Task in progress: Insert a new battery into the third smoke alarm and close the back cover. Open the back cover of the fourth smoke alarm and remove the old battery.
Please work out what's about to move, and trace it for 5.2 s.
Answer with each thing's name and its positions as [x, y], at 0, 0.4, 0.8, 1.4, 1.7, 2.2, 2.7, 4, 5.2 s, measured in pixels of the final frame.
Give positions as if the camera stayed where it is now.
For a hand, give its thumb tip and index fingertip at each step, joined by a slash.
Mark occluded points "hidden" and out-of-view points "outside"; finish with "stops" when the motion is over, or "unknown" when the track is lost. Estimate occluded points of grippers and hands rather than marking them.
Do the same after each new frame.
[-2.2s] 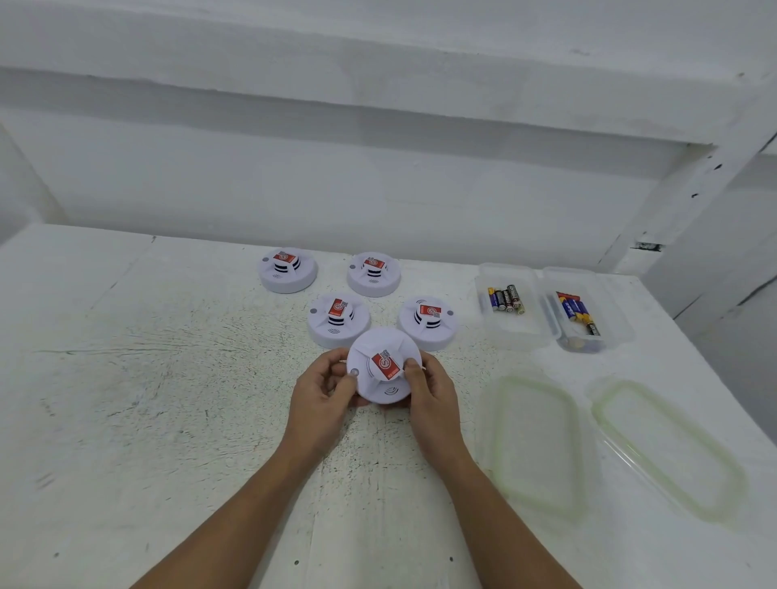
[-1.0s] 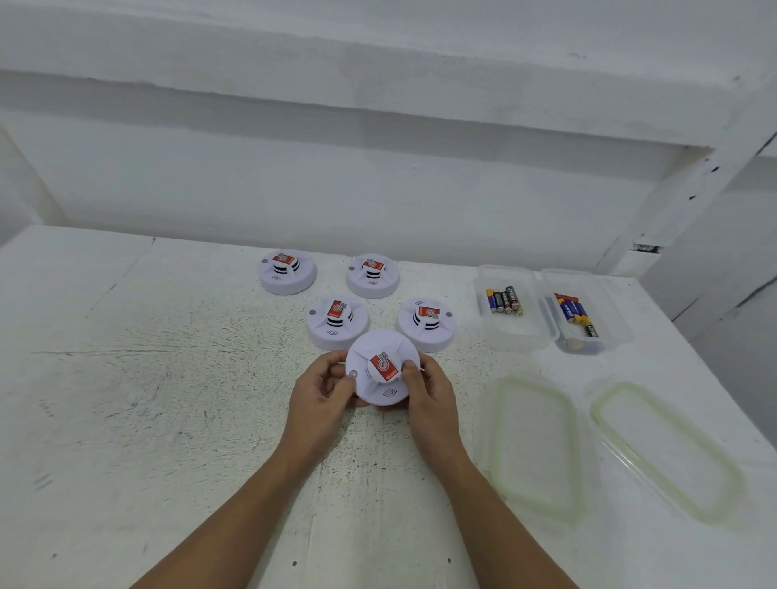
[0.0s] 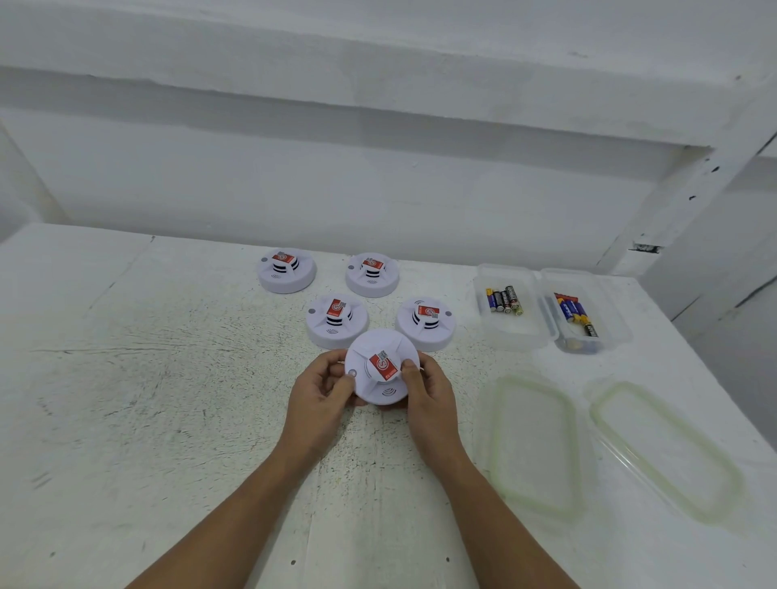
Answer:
white round smoke alarm: [382, 367] [383, 366] [382, 366] [358, 358] [263, 319] [236, 309] stops
white round smoke alarm: [287, 270] [287, 270] [287, 270] [287, 270] [287, 270] [287, 270] [283, 266] [360, 313] [388, 406]
left hand: [353, 375]/[361, 355] [354, 374]/[360, 355] [353, 375]/[359, 354] [332, 360]/[332, 341] [237, 316]/[230, 304] [206, 292]/[212, 287] [214, 274]/[216, 271] [329, 307]/[326, 292] unknown
right hand: [407, 360]/[393, 352] [406, 360]/[392, 353] [406, 360]/[392, 351] [381, 349]/[369, 337] [282, 312]/[280, 300] [251, 305]/[261, 309] [273, 286]/[273, 289] [380, 300]/[392, 303] [393, 426]/[395, 411]

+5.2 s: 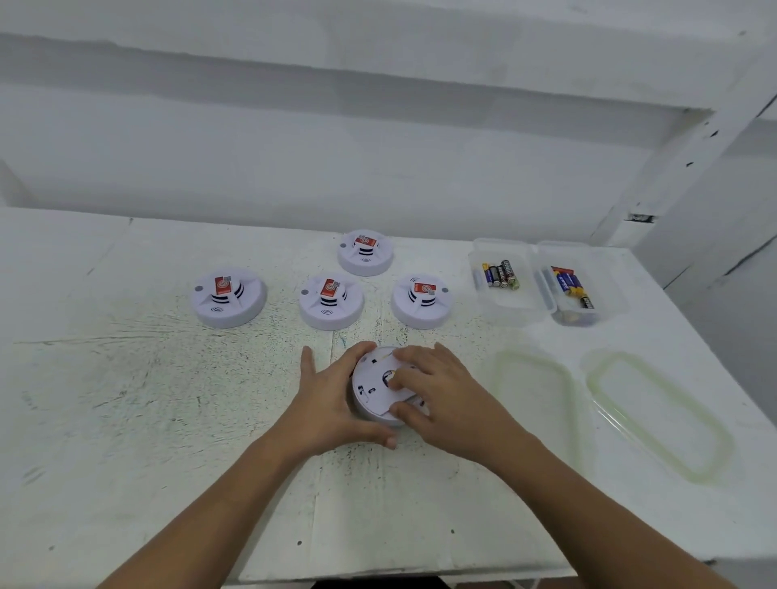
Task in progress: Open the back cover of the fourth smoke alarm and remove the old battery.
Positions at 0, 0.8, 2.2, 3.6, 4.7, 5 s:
white plastic back cover: [387, 381] [387, 363] [431, 351] [422, 335] stops
black AA battery: hidden hidden [377, 390] [374, 392] [450, 272] [502, 266]
right hand: [394, 405]/[395, 390] [401, 390]/[385, 357] [429, 360]/[427, 337] [369, 367]/[361, 369] [462, 265]/[462, 263] [508, 276]/[515, 272]

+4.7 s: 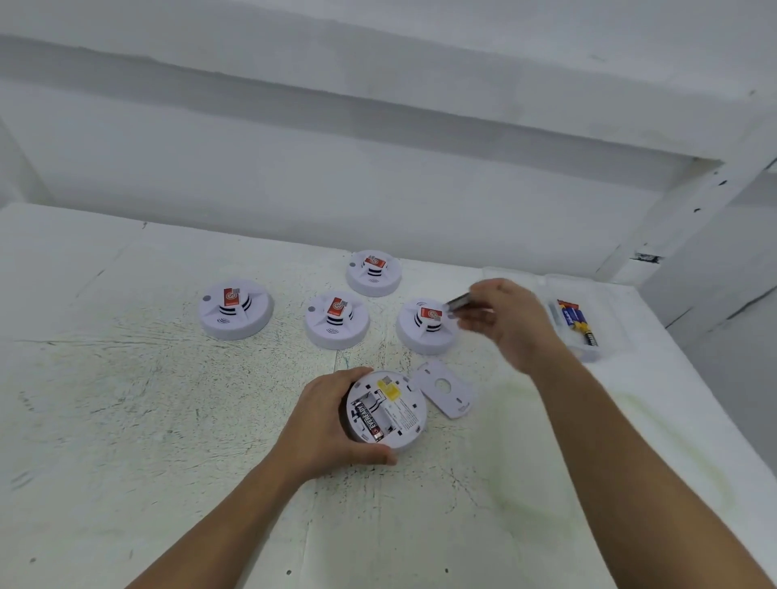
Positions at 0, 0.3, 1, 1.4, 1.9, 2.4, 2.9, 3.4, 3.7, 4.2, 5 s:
black AA battery: [459, 301] [510, 297] hidden hidden hidden hidden hidden hidden hidden hidden hidden
black AA battery: [368, 421] [369, 418] [370, 419] [369, 418] [369, 418] [368, 417] [367, 412] [403, 352] [506, 298] [502, 308] [496, 322]
left hand: [400, 465]/[376, 367] [403, 463]/[377, 366] [402, 462]/[378, 366] [401, 459]/[381, 367] [400, 467]/[381, 368] [401, 465]/[385, 373] [401, 462]/[383, 373] [400, 464]/[377, 370] [401, 463]/[381, 367] [403, 463]/[383, 369] [414, 456]/[398, 364]
right hand: [472, 295]/[472, 293] [515, 308]/[523, 304] [501, 330]/[494, 323] [506, 295]/[500, 288] [385, 418]/[377, 423] [388, 427]/[388, 424] [378, 428]/[385, 428] [416, 369]/[408, 350] [512, 306]/[509, 302] [511, 317]/[503, 319] [596, 309]/[576, 306]

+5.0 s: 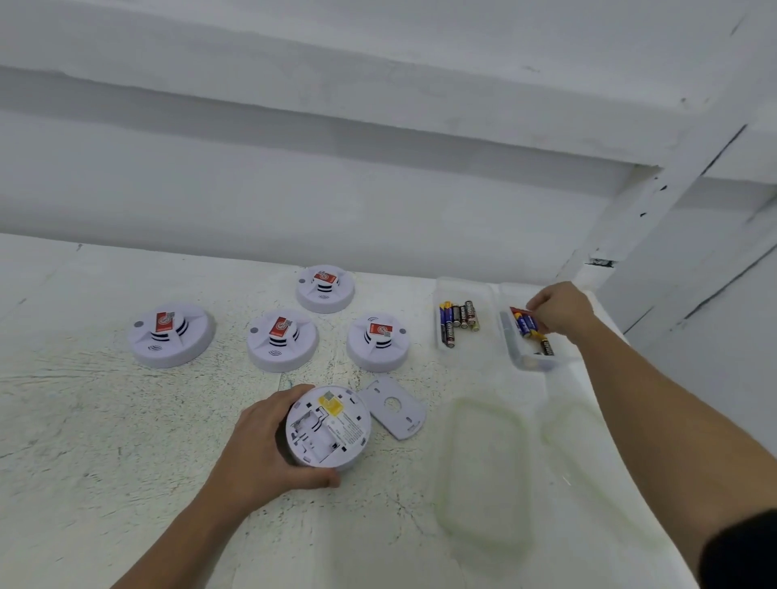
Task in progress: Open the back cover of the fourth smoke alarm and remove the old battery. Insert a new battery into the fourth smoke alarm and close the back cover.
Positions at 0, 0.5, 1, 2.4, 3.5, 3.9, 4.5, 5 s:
black and silver AA battery: hidden hidden [522, 316] [315, 448] [310, 441] [309, 438] [306, 441] [316, 437]
left hand: [349, 488]/[333, 389] [353, 484]/[348, 396] [355, 491]/[347, 397] [331, 486]/[321, 389] [327, 477]/[316, 385] [328, 475]/[315, 385] [330, 483]/[324, 390] [341, 487]/[330, 383]
right hand: [548, 317]/[529, 315] [529, 330]/[511, 322] [536, 311]/[520, 318] [326, 451]/[302, 432] [323, 448]/[304, 433] [323, 449]/[305, 439] [331, 395]/[323, 401] [532, 304]/[525, 307]

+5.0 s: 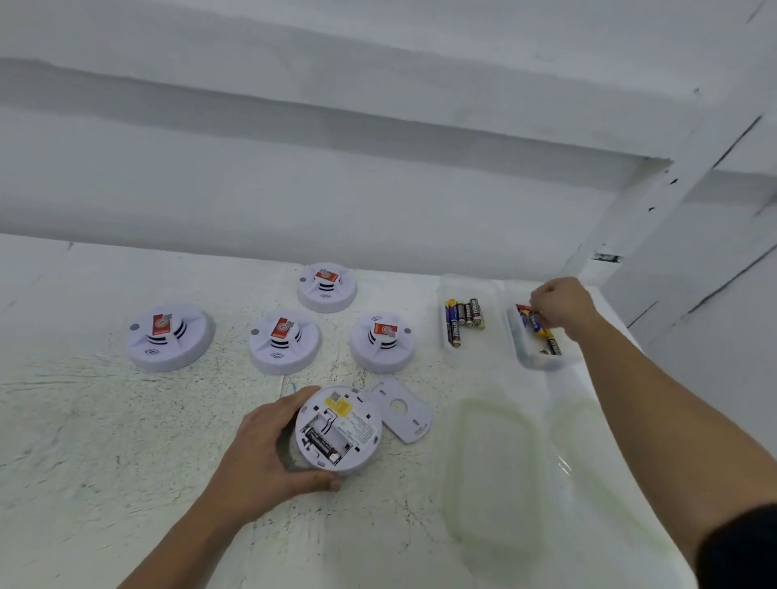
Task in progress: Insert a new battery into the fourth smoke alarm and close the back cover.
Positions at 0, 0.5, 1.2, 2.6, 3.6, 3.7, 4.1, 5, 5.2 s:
blue and yellow AA battery: hidden hidden [547, 281] [327, 434] [332, 435] [331, 435] [331, 436] [325, 444] [323, 448]
left hand: [349, 496]/[336, 389] [347, 489]/[327, 388] [344, 498]/[331, 393] [353, 479]/[321, 385] [353, 479]/[318, 386] [352, 479]/[317, 385] [352, 478]/[317, 388] [348, 498]/[324, 389] [342, 503]/[326, 390]
right hand: [538, 302]/[532, 304] [526, 313]/[524, 318] [543, 277]/[551, 273] [319, 432]/[315, 411] [319, 416]/[335, 376] [319, 414]/[335, 378] [321, 414]/[329, 384] [380, 418]/[393, 413] [385, 419]/[396, 417]

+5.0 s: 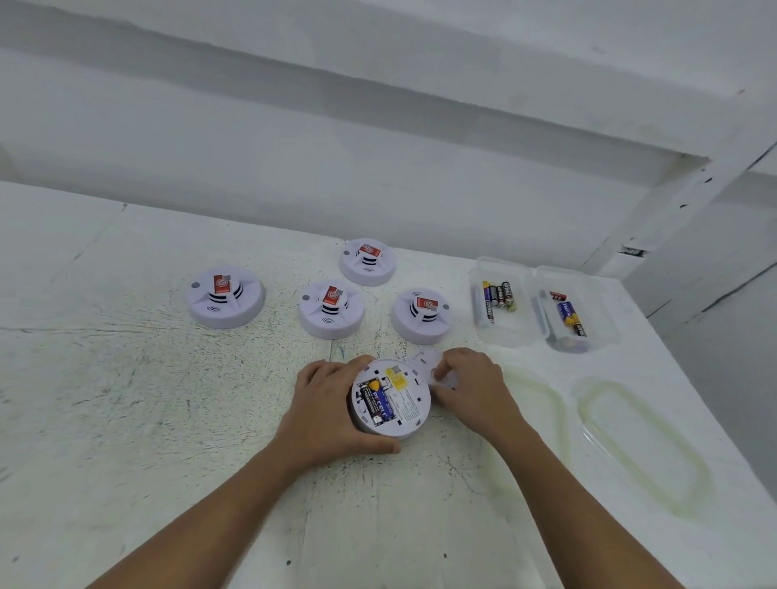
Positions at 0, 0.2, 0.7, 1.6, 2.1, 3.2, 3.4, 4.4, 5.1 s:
white round smoke alarm: [390, 398] [390, 401] [389, 401] [387, 401] [385, 401] [385, 402] [387, 402] [376, 359] [372, 369]
white plastic back cover: [435, 367] [434, 368] [415, 378] [387, 398] [384, 397] [388, 397] [390, 398] hidden hidden
left hand: [407, 446]/[376, 352] [403, 449]/[377, 354] [405, 452]/[381, 354] [402, 451]/[380, 354] [402, 454]/[381, 354] [402, 454]/[377, 360] [399, 455]/[379, 361] [350, 365]/[358, 341] [342, 379]/[355, 350]
right hand: [425, 383]/[438, 378] [429, 384]/[440, 383] [416, 400]/[418, 386] [400, 415]/[395, 406] [390, 415]/[371, 376] [384, 415]/[376, 368] [391, 414]/[383, 400] [401, 355]/[391, 340] [401, 369]/[386, 369]

